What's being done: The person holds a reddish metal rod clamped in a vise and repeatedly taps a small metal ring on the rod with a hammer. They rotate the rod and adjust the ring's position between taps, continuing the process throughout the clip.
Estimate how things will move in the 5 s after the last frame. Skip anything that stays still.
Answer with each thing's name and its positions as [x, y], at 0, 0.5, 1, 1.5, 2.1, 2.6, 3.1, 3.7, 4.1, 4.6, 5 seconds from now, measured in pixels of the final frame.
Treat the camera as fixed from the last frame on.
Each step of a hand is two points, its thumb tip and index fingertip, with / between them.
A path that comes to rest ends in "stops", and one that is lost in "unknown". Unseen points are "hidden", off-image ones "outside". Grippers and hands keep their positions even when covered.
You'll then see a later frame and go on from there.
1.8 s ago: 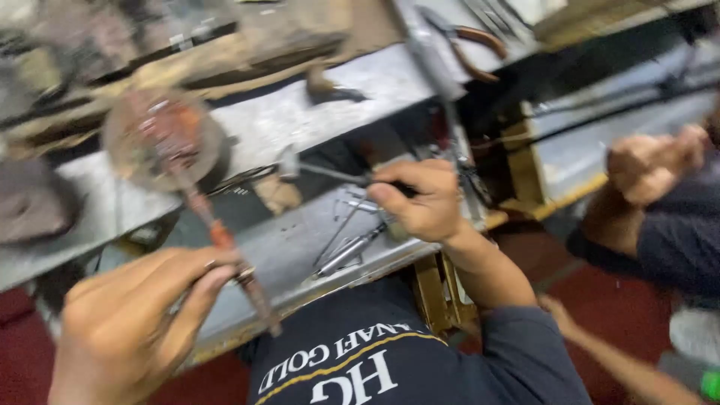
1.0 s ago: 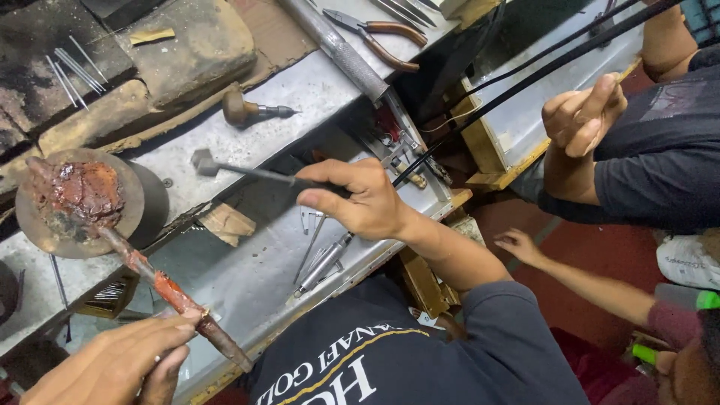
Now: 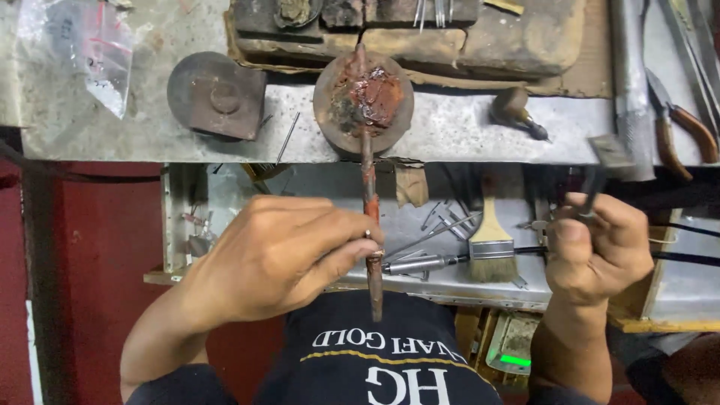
small metal hammer: [592, 197] [567, 203] [550, 199] [542, 199] [531, 205] [496, 182] [492, 244] [500, 264] [599, 237] [513, 149] [510, 142]
thin steel punch: [368, 235] [379, 211] [384, 214] [383, 216] [389, 222] [388, 221] [398, 250] [396, 263] [361, 275] [289, 206] [285, 201]
left hand: [376, 250]/[370, 235] [381, 226]/[383, 223] [385, 229]/[383, 235] [385, 230]/[381, 236] [388, 237]/[385, 235] [395, 236]/[385, 229] [399, 254]/[381, 249] [393, 255]/[356, 271] [355, 283]/[364, 266] [265, 193]/[281, 193] [257, 192]/[276, 194]
right hand: [573, 218]/[581, 199] [558, 211]/[572, 191] [542, 208]/[557, 185] [536, 207]/[548, 183] [523, 212]/[536, 183] [496, 196]/[497, 167] [497, 245]/[509, 220] [512, 269]/[519, 235] [591, 246]/[593, 218] [520, 150]/[530, 139] [517, 145]/[527, 133]

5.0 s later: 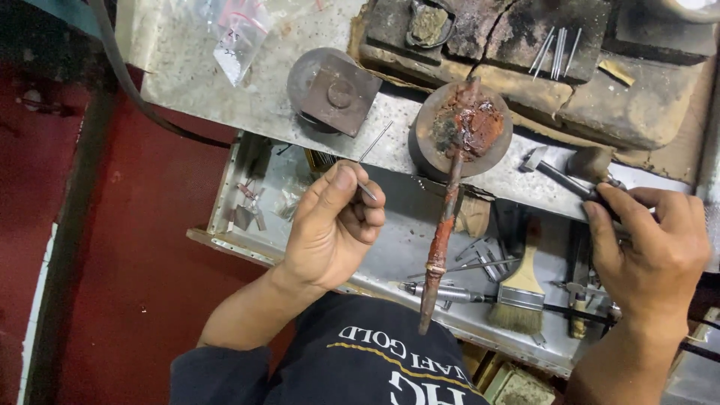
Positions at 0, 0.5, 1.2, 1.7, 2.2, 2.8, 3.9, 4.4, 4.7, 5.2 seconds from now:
thin steel punch: [366, 190] [382, 255] [419, 316] [512, 297] [462, 268] [455, 268] [511, 173] stops
left hand: [347, 174]/[362, 181] [399, 257]/[405, 253] [409, 323]/[417, 297] [426, 324]/[412, 297] [426, 309]/[410, 308] [431, 306]/[410, 305] [351, 162]/[323, 137] [349, 164]/[348, 140] [331, 155]/[330, 142] [345, 155]/[337, 143]
right hand: [592, 197]/[606, 188] [455, 287]/[448, 277] [455, 313]/[460, 301] [521, 308]/[521, 290] [490, 270]/[493, 260] [483, 274]/[487, 262] [526, 199]/[530, 185] [530, 206]/[536, 196] [539, 209]/[539, 203] [541, 212]/[543, 206]

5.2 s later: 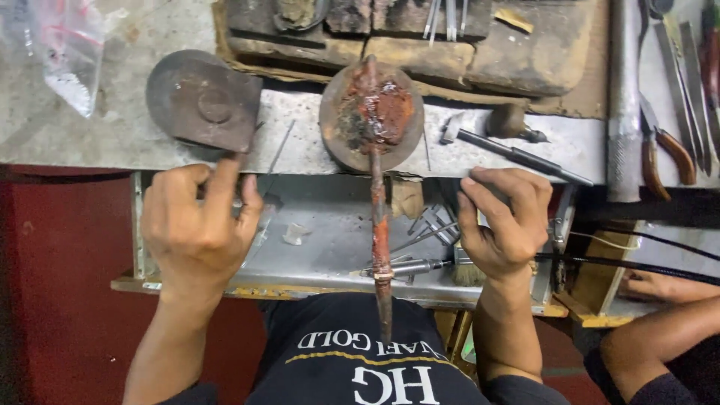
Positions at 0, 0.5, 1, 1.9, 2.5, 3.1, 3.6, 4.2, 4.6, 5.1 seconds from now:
thin steel punch: [259, 126] [259, 126] [259, 126] [249, 150] [180, 222] [86, 221] [33, 123] hidden hidden hidden
tiny clear plastic bag: [296, 234] [296, 234] [296, 234] [296, 234] [296, 234] [296, 234] [296, 234] [300, 234] [328, 255] [357, 271]
left hand: [245, 174]/[232, 162] [230, 181]/[256, 151] [232, 190]/[246, 144] [253, 168]/[232, 159] [181, 223]/[181, 204] [89, 221]/[96, 200] [51, 117]/[32, 109] [240, 245]/[251, 229] [309, 270]/[309, 264] [335, 281]/[339, 281]
right hand: [464, 187]/[464, 181] [466, 187]/[467, 183] [432, 247]/[434, 234] [421, 261]/[414, 247] [468, 217]/[467, 209] [525, 178]/[533, 167] [533, 169]/[542, 158] [304, 247]/[304, 232] [319, 264]/[318, 258] [343, 285]/[346, 284]

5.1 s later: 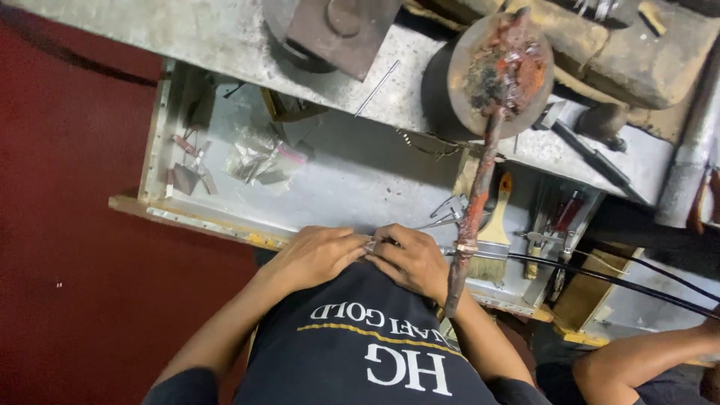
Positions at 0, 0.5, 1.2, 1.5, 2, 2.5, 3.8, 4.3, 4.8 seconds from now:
tiny clear plastic bag: [371, 243] [371, 221] [369, 210] [370, 213] [369, 227] [369, 221] [327, 193] [316, 189] [323, 184]
left hand: [363, 247]/[363, 249] [361, 217]/[370, 224] [366, 201]/[378, 193] [368, 206]/[381, 197] [389, 248]/[395, 226] [388, 230]/[397, 214] [343, 201]/[327, 187] [334, 197]/[313, 181] [338, 204]/[315, 168]
right hand: [370, 253]/[373, 253] [383, 235]/[388, 236] [388, 219]/[390, 216] [391, 215]/[391, 211] [384, 227]/[392, 227] [402, 237]/[395, 223] [436, 102]/[450, 91] [460, 38]/[470, 24] [450, 73]/[453, 62]

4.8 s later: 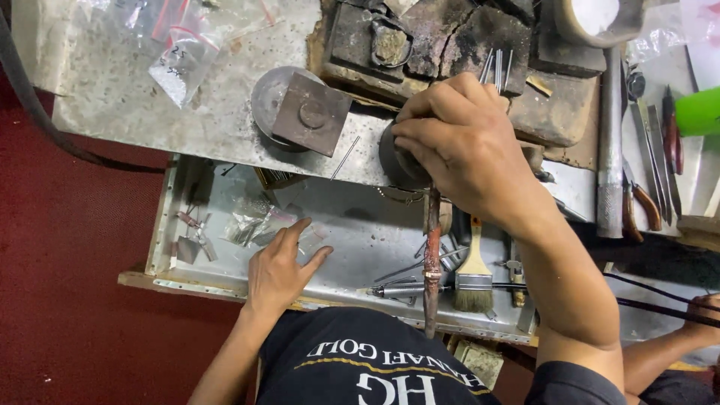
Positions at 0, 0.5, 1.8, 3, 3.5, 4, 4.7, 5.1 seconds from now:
small metal hammer: [568, 210] [568, 210] [568, 210] [568, 210] [548, 184] [539, 182] stops
thin steel punch: hidden hidden [317, 249] [296, 212] [403, 23] [414, 110] [423, 115] [424, 116]
left hand: [329, 252]/[306, 222] [300, 251]/[316, 241] [323, 253]/[335, 239] [323, 215]/[313, 196] [402, 28]/[397, 12] [416, 120]/[420, 104] [428, 125]/[428, 111] [428, 123]/[426, 112]
right hand: [399, 138]/[399, 131] [411, 138]/[401, 128] [409, 134]/[399, 125] [482, 120]/[485, 117] [548, 181]/[549, 183] [549, 180]/[551, 183] [550, 177]/[551, 177] [551, 176]/[549, 177]

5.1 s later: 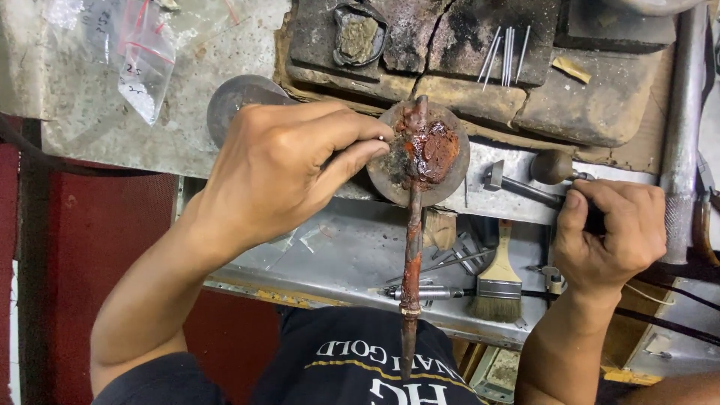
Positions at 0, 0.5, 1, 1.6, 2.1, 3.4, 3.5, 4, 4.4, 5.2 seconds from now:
small metal hammer: [557, 201] [557, 201] [555, 204] [593, 252] [598, 285] [571, 290] [564, 295] [530, 329] [514, 338] [537, 317]
thin steel punch: [380, 138] [379, 139] [375, 149] [422, 337] [442, 337] [444, 330] [446, 331] [445, 332] [445, 334] [441, 316]
left hand: [384, 147]/[383, 132] [382, 147]/[382, 132] [381, 159]/[382, 143] [424, 348]/[426, 336] [442, 343]/[428, 333] [442, 333]/[415, 330] [445, 334]/[409, 334] [430, 322]/[413, 330] [406, 308]/[409, 334] [439, 331]/[424, 319]
right hand: [578, 189]/[580, 189] [581, 190]/[580, 189] [576, 191]/[580, 190] [593, 255]/[605, 234] [594, 287]/[603, 264] [568, 289]/[579, 268] [560, 294]/[569, 273] [527, 335]/[532, 305] [514, 346]/[524, 317] [530, 321]/[538, 298]

